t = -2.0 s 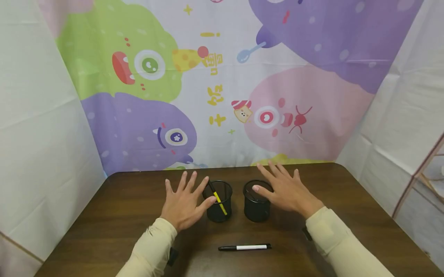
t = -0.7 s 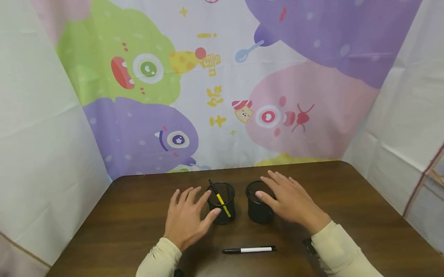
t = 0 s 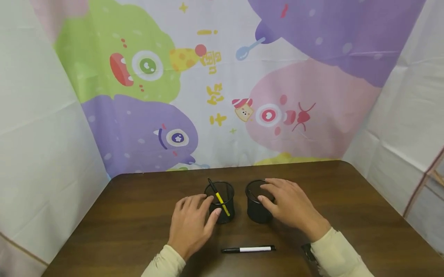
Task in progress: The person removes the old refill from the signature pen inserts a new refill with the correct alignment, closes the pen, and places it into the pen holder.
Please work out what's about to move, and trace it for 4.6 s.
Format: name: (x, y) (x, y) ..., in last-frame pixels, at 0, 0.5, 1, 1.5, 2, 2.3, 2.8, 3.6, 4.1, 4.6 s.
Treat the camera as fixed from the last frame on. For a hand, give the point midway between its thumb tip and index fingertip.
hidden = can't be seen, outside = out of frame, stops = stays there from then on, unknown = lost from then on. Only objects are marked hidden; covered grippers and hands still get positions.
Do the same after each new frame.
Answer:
left hand: (215, 200) (217, 204) (228, 212) (233, 216) (232, 217) (232, 217) (229, 217) (226, 216) stops
right hand: (256, 190) (253, 193) (253, 195) (251, 196) (245, 200) (242, 202) (239, 213) (239, 232) (244, 237) (247, 240)

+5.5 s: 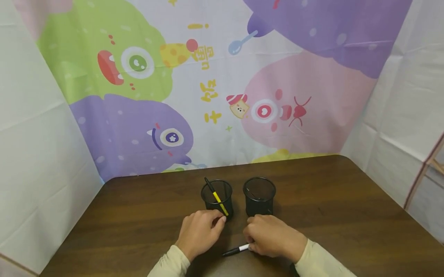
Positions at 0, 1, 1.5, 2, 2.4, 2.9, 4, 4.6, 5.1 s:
black and white signature pen: (247, 246) (248, 238) (247, 233) (247, 227) (246, 224) (243, 219) (234, 213) (237, 208) (238, 210)
left hand: (222, 216) (223, 215) (223, 214) (220, 207) (223, 208) (224, 207) (219, 204) stops
right hand: (247, 241) (250, 233) (250, 230) (250, 225) (247, 221) (244, 216) (234, 214) (242, 209) (243, 210)

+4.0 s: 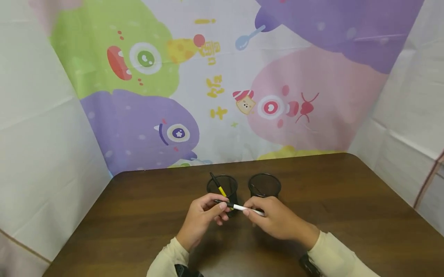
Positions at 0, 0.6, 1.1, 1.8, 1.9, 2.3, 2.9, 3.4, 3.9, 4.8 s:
right hand: (240, 209) (248, 204) (249, 206) (248, 205) (249, 205) (249, 205) (246, 205) (244, 207) (248, 211) (244, 209)

